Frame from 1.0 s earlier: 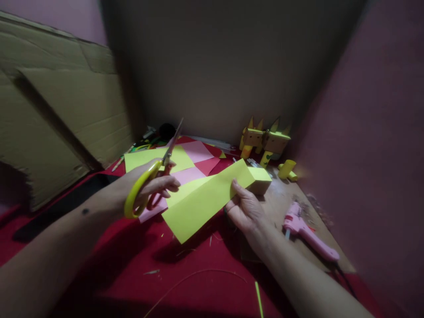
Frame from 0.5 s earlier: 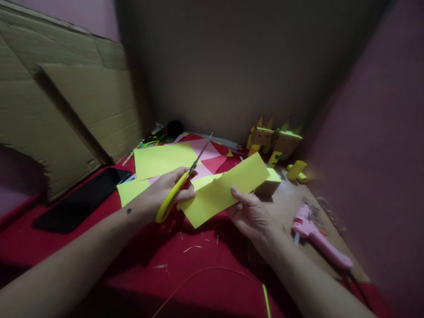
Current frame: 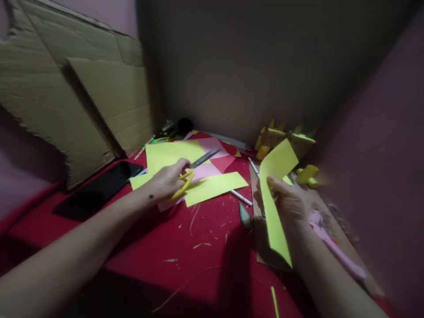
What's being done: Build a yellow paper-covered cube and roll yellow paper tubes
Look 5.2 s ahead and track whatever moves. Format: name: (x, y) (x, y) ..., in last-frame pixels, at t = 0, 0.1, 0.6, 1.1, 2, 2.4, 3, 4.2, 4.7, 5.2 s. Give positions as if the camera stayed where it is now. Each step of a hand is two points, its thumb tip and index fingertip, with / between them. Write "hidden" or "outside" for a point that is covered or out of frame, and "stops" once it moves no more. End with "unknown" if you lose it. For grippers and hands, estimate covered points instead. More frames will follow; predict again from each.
scissors with red and yellow handles: (192, 168) (195, 171) (196, 178) (200, 180) (172, 169) stops
yellow paper strip for a tube: (273, 199) (269, 198) (272, 200) (274, 205) (235, 205) (245, 178) (210, 191) (214, 197) (214, 207) (214, 212)
flat yellow paper strip: (215, 186) (215, 186) (215, 186) (214, 184) (157, 190) (156, 184) stops
left hand: (191, 178)/(190, 170) (192, 181)/(194, 173) (192, 186)/(194, 175) (193, 187)/(197, 177) (177, 172)/(172, 166) (209, 195)/(209, 197) (192, 200)/(202, 182) (209, 203)/(196, 212) (204, 203)/(206, 203) (206, 207)/(203, 210)
right hand: (266, 176)/(271, 179) (268, 178)/(269, 181) (270, 180)/(270, 184) (269, 181)/(268, 184) (241, 184)/(242, 193) (254, 178)/(249, 181) (220, 209)/(213, 203) (225, 202)/(214, 196) (228, 205)/(216, 199) (227, 215)/(221, 215)

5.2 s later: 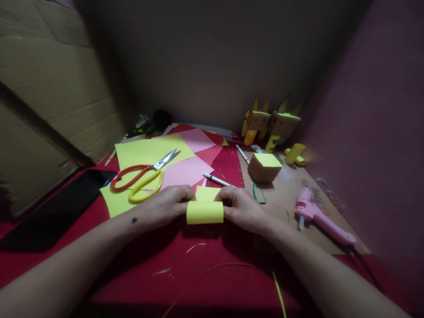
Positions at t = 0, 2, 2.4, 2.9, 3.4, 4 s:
yellow paper strip for a tube: (205, 209) (203, 198) (207, 204) (210, 199) stops
right hand: (220, 209)/(213, 211) (220, 201)/(215, 180) (215, 200)/(206, 194) (209, 201)/(201, 189) (211, 199)/(205, 192) (208, 201)/(211, 192)

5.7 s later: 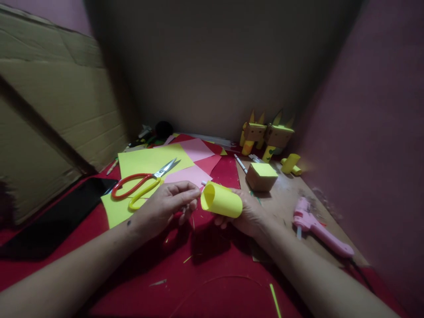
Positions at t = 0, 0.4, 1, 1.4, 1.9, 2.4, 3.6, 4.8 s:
yellow paper strip for a tube: (222, 201) (213, 208) (210, 214) (208, 211) (205, 210) (204, 216) (206, 215) hidden
cardboard cube with yellow top: (262, 177) (262, 177) (262, 177) (262, 177) (262, 177) (262, 177) (262, 177) (216, 198)
left hand: (203, 193)/(199, 201) (202, 201)/(203, 207) (204, 204)/(209, 198) (203, 207)/(204, 207) (197, 201)/(199, 201) (196, 204)/(205, 208) (221, 179)/(213, 173) (206, 205)/(222, 165)
right hand: (218, 198)/(208, 197) (213, 207)/(209, 199) (213, 209)/(208, 206) (212, 207)/(208, 199) (217, 208)/(205, 199) (203, 231)/(197, 191) (197, 231)/(200, 219) (199, 233)/(193, 212)

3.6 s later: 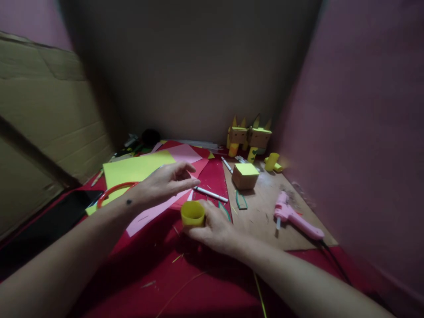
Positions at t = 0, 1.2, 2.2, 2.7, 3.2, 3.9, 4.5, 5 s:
yellow paper strip for a tube: (193, 216) hidden (195, 226) (194, 225) (204, 214) (208, 201) (201, 187) (207, 189)
cardboard cube with yellow top: (245, 177) (197, 197) (198, 203) (200, 199) (220, 159) (216, 163) stops
left hand: (204, 180)/(198, 176) (188, 204)/(203, 167) (185, 227)/(195, 159) (193, 218)/(203, 163) (223, 166)/(221, 148) (211, 190)/(197, 216) (196, 186)/(177, 204) (200, 196)/(192, 188)
right hand: (184, 232)/(188, 220) (186, 233)/(180, 214) (187, 238)/(186, 218) (186, 235)/(185, 214) (196, 224)/(193, 208) (212, 196)/(206, 183) (218, 186)/(216, 185) (215, 191)/(219, 196)

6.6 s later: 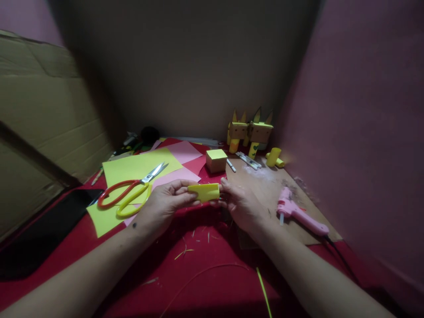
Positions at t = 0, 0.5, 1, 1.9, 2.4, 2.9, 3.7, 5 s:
pink hot glue gun: (297, 212) (289, 207) (275, 218) hidden hidden (236, 210) (241, 210) (250, 210)
left hand: (202, 194)/(200, 185) (200, 196)/(199, 187) (202, 200)/(201, 188) (204, 204)/(206, 193) (205, 205)/(207, 193) stops
right hand: (218, 178)/(212, 188) (299, 215)/(293, 195) (268, 229)/(252, 200) unknown

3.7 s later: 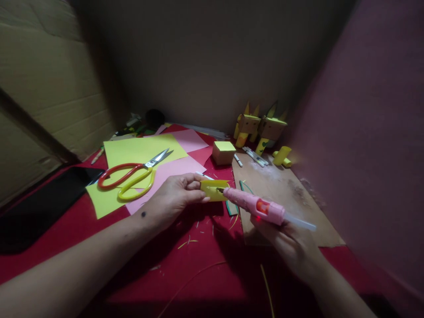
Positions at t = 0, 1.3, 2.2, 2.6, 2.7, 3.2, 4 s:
pink hot glue gun: (258, 206) (269, 206) (276, 206) (292, 202) (293, 205) (291, 208) (318, 227)
right hand: (254, 221)/(240, 199) (264, 214)/(245, 194) (269, 216)/(252, 192) (296, 212)/(290, 188) (298, 214)/(295, 192) (301, 208)/(293, 195) (247, 188)/(246, 188)

